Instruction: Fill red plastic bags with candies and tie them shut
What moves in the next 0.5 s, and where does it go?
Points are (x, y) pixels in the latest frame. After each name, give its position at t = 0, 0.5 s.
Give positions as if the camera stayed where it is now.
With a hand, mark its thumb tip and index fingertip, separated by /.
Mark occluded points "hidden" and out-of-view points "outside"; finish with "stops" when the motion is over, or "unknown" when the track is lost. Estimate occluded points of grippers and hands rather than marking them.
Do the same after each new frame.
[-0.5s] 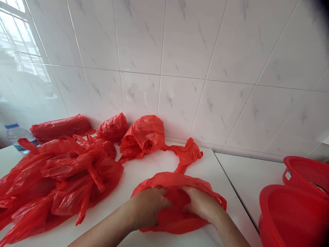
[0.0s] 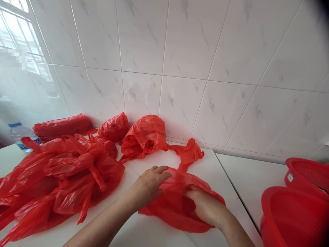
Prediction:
left hand: (159, 191)/(172, 179) (175, 211)/(185, 191)
right hand: (194, 210)/(181, 198) (187, 188)/(185, 185)

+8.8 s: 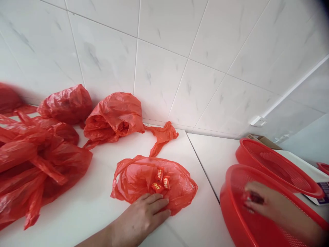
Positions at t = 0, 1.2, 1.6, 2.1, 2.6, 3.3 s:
red plastic bag: (154, 184) (154, 184) (156, 186) (163, 179) (158, 163) (160, 174)
dark red and white wrapped candies: (254, 198) (148, 190) (148, 190) hidden hidden hidden
left hand: (163, 218)/(172, 216) (153, 203)/(150, 205) (129, 164)/(123, 153) (122, 135)/(120, 116) (124, 139)/(132, 135) (158, 171)/(164, 167)
right hand: (244, 197)/(257, 200) (178, 164)/(183, 153) (190, 185)/(189, 189) (216, 139)/(214, 142) (215, 130)/(193, 134) (162, 145)/(167, 164)

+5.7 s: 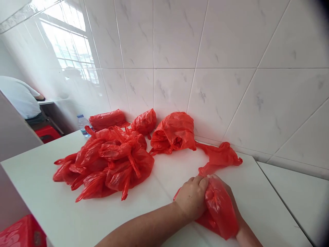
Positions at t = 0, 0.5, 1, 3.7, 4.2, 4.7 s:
red plastic bag: (216, 207) (211, 199) hidden (123, 136) stops
red plastic bag: (220, 156) (220, 156) (222, 157) (232, 223) (225, 233) (225, 233)
left hand: (207, 198)/(209, 182) (196, 191)/(199, 192) unknown

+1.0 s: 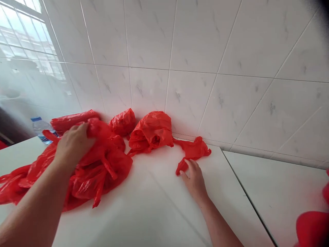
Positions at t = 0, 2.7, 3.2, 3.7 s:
red plastic bag: (193, 150) (188, 201) (191, 215) (190, 215)

